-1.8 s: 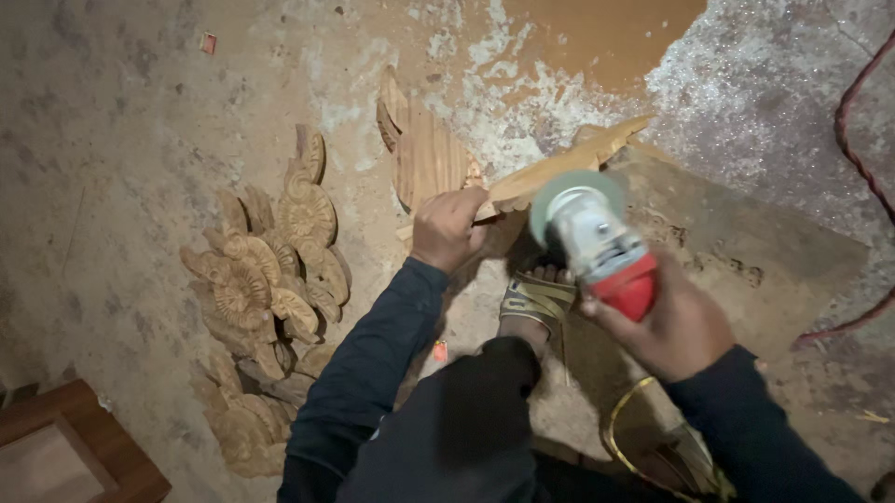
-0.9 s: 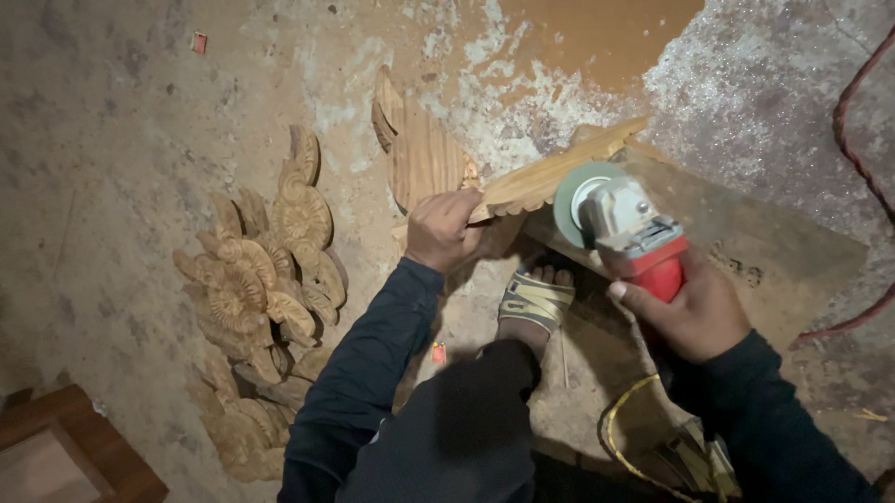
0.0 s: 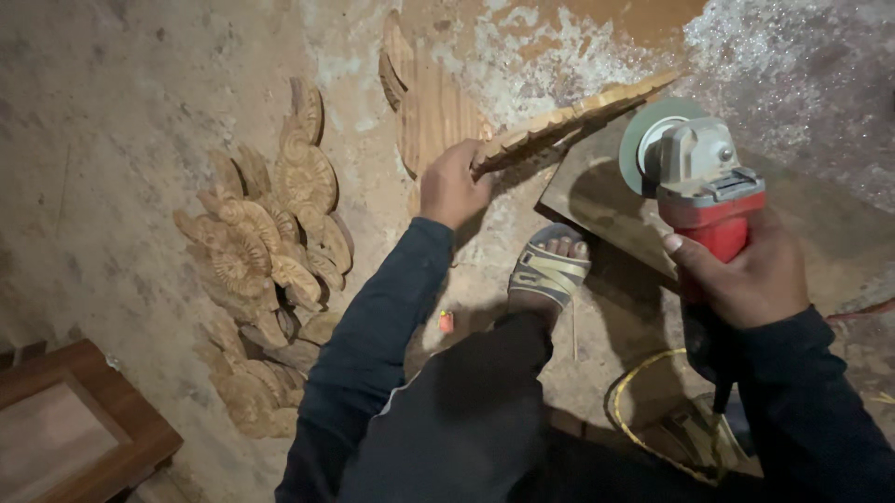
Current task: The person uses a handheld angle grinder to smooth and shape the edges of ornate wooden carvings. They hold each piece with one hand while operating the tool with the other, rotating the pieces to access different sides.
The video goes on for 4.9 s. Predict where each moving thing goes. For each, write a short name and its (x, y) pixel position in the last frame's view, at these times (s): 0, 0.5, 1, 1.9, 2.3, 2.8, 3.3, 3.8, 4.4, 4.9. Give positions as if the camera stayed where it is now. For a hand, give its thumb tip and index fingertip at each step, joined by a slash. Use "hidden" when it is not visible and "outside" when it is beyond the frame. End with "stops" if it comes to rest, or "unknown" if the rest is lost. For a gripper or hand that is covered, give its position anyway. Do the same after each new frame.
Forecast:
red and silver angle grinder: (705, 203) (690, 207) (597, 240) (725, 198) (660, 211) (648, 210) (656, 212) (691, 199) (685, 201) (740, 192)
carved wooden floral ornament: (562, 129) (539, 164) (549, 157) (543, 174) (533, 179) (531, 181) (534, 182) (526, 172) (532, 168) (509, 187)
left hand: (492, 172)/(484, 151) (520, 188)/(512, 167) (506, 190)/(511, 169) (498, 192)/(496, 179) (492, 206)/(490, 184) (489, 210)/(492, 186) (490, 209)/(493, 184) (477, 197)/(475, 172) (501, 187)/(486, 155) (477, 169)/(459, 163)
right hand: (673, 241)/(705, 206) (658, 249)/(690, 208) (581, 289)/(632, 219) (689, 244)/(726, 210) (636, 260)/(705, 194) (628, 260)/(696, 200) (633, 261)/(694, 212) (660, 246)/(686, 222) (656, 244)/(687, 217) (703, 226)/(734, 200)

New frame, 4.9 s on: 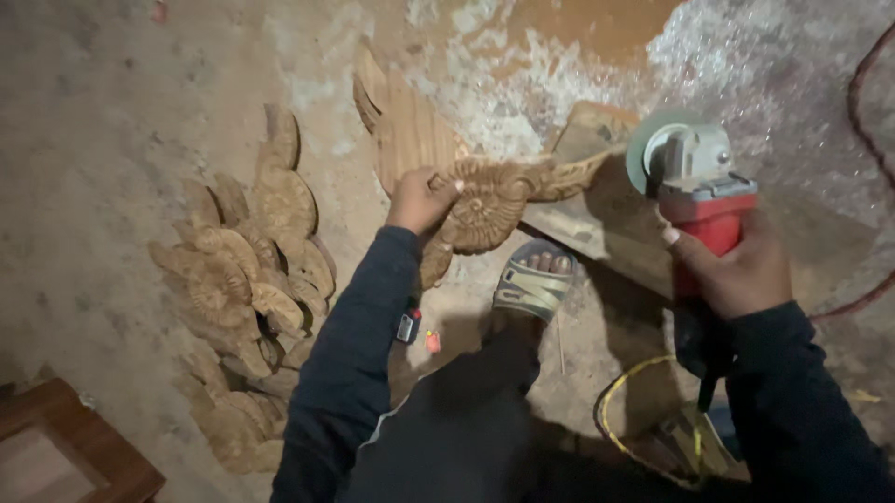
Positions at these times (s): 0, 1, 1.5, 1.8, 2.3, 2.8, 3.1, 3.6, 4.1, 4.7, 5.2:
red and silver angle grinder: (703, 203) (613, 147) (621, 150) (626, 152) (634, 154) (705, 206) (716, 192) (723, 178) (682, 187) (640, 199) (616, 214)
carved wooden floral ornament: (489, 204) (437, 268) (437, 268) (437, 268) (437, 268) (437, 268) (457, 212) (440, 189) (456, 174) (501, 126) (513, 124)
left hand: (459, 188)/(442, 183) outside unknown
right hand: (671, 235)/(700, 210) (584, 126)/(609, 121) unknown

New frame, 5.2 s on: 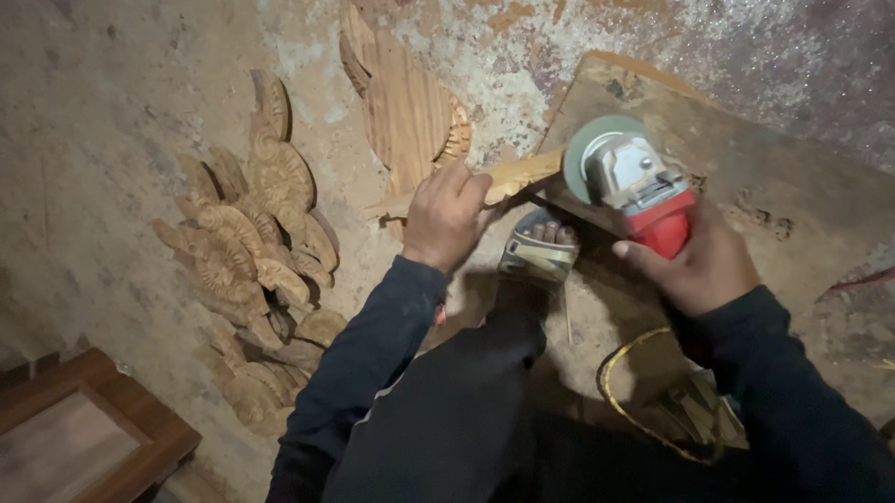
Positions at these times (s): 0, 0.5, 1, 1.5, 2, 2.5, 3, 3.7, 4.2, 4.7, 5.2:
red and silver angle grinder: (643, 198) (609, 216) (638, 204) (660, 193) (647, 205) (615, 218) (637, 210) (665, 194) (643, 208) (622, 213) (643, 203)
carved wooden floral ornament: (503, 179) (520, 170) (510, 170) (507, 170) (516, 168) (517, 169) (514, 170) (509, 177) (523, 175) (528, 173) (524, 180)
right hand: (623, 251)/(663, 200) (599, 268)/(645, 205) (618, 255)/(655, 214) (635, 245)/(686, 204) (628, 261)/(681, 205) (607, 273)/(656, 209) (618, 262)/(653, 216) (640, 249)/(687, 209) (622, 262)/(664, 208) (607, 267)/(649, 210) (622, 256)/(663, 210)

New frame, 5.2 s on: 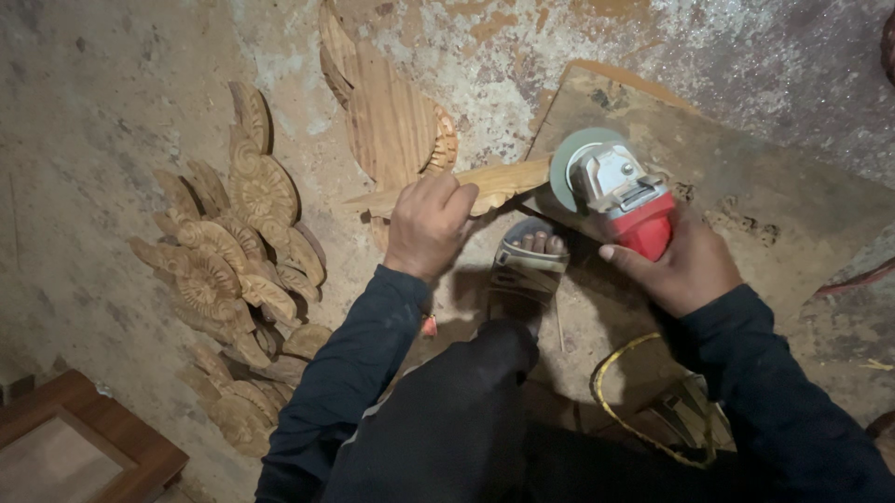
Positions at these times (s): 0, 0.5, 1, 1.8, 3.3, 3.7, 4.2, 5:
red and silver angle grinder: (628, 201) (673, 185) (685, 181) (626, 188) (700, 186) (634, 190) (623, 194) (702, 185)
right hand: (609, 255)/(648, 208) (646, 235)/(694, 192) (652, 227)/(691, 201) (606, 236)/(651, 188) (666, 236)/(726, 205) (613, 242)/(652, 204) (604, 244)/(654, 201) (669, 235)/(732, 205)

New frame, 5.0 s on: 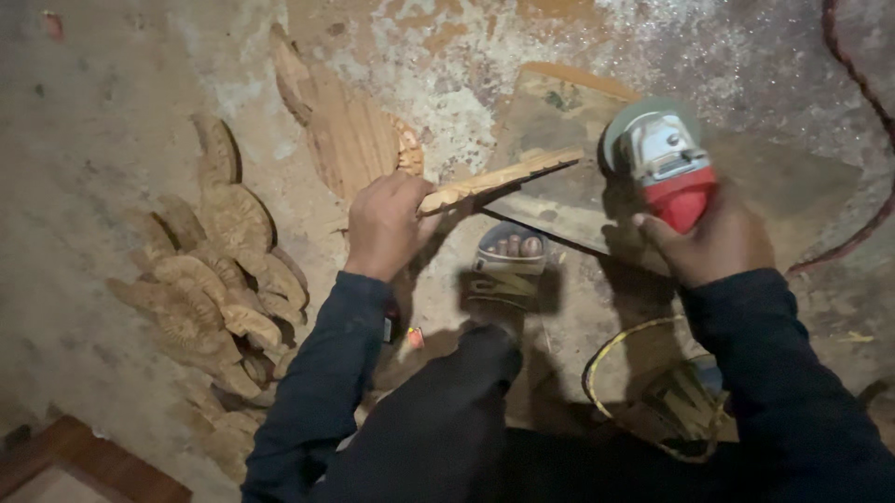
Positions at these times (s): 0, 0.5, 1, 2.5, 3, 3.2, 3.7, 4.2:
red and silver angle grinder: (670, 170) (693, 166) (696, 164) (777, 145) (783, 144) (785, 138) (858, 138) (835, 125)
carved wooden floral ornament: (468, 189) (463, 188) (435, 173) (587, 182) (603, 157) (604, 156) (592, 149) (467, 112)
left hand: (442, 206)/(430, 194) (429, 212)/(414, 180) (402, 194)/(384, 167) (480, 127)/(509, 84) (471, 200)/(476, 185) (475, 210)/(480, 185) (454, 191)/(458, 172) (387, 166)/(354, 145)
right hand: (643, 221)/(699, 188) (663, 208)/(700, 185) (665, 207)/(698, 185) (737, 186)/(761, 156) (738, 188)/(762, 158) (741, 184)/(765, 157) (799, 177)/(820, 151) (777, 174)/(797, 151)

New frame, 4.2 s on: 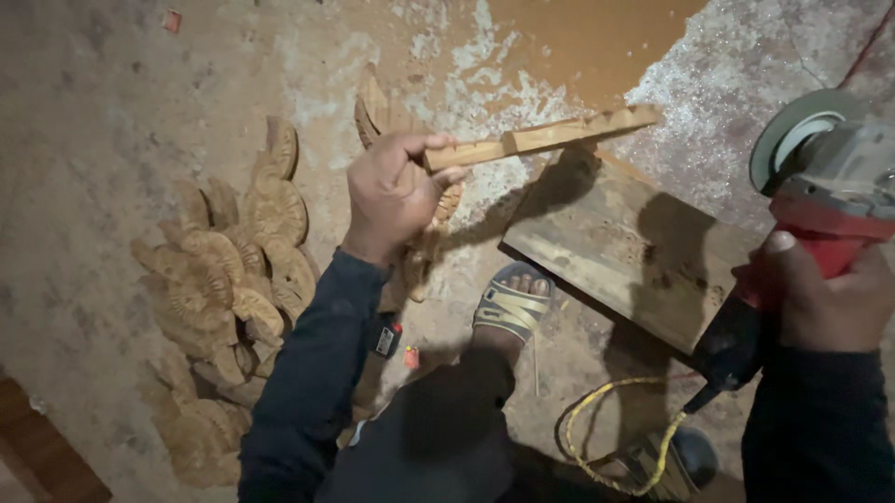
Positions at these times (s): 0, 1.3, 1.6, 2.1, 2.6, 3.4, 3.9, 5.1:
red and silver angle grinder: (828, 210) (684, 229) (671, 222) (651, 220) (669, 223) (656, 223) (725, 213) (687, 212)
carved wooden floral ornament: (538, 140) (568, 145) (574, 155) (574, 163) (576, 153) (577, 154) (538, 121) (565, 145)
left hand: (458, 171)/(435, 147) (526, 172)/(558, 132) (530, 178)/(563, 139) (540, 185)/(571, 147) (533, 186)/(568, 144) (537, 186)/(573, 146) (499, 150)/(478, 123) (531, 166)/(507, 154)
right hand: (781, 242)/(796, 228) (649, 276)/(709, 231) (636, 274)/(703, 216) (619, 272)/(686, 223) (637, 277)/(701, 229) (627, 278)/(694, 219) (677, 259)/(717, 240) (649, 258)/(715, 207)

